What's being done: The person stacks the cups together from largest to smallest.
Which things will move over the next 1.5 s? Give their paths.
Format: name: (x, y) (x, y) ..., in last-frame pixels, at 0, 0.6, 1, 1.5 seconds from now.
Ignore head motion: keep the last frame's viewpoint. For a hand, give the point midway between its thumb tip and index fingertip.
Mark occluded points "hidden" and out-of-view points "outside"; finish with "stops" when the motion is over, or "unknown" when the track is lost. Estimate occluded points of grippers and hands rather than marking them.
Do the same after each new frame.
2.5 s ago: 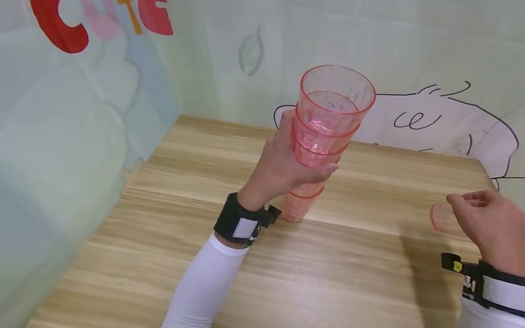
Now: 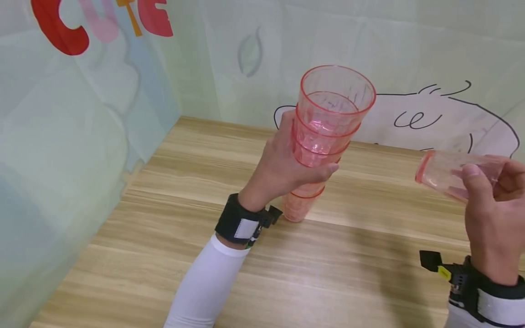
small clear pink plastic cup: (455, 176) (451, 168) (449, 164) hidden
right hand: (462, 162) (455, 156) (454, 154) unknown

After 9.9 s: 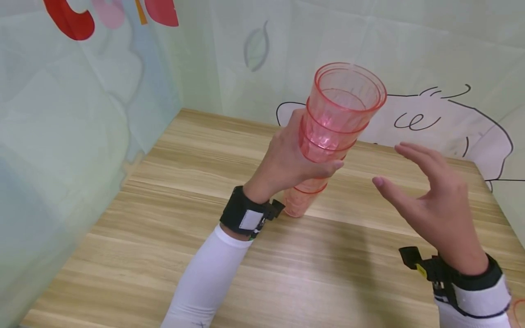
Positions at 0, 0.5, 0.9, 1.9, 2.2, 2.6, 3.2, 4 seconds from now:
right hand: (374, 166) (377, 175) (384, 184) (398, 198) (404, 203) (411, 210) (423, 219) (445, 235)

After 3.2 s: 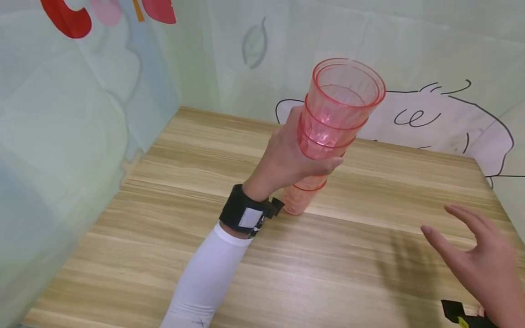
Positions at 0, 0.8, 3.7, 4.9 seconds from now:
smallest clear pink plastic cup: (520, 303) (520, 303) hidden (482, 288)
right hand: (423, 216) (445, 232) unknown

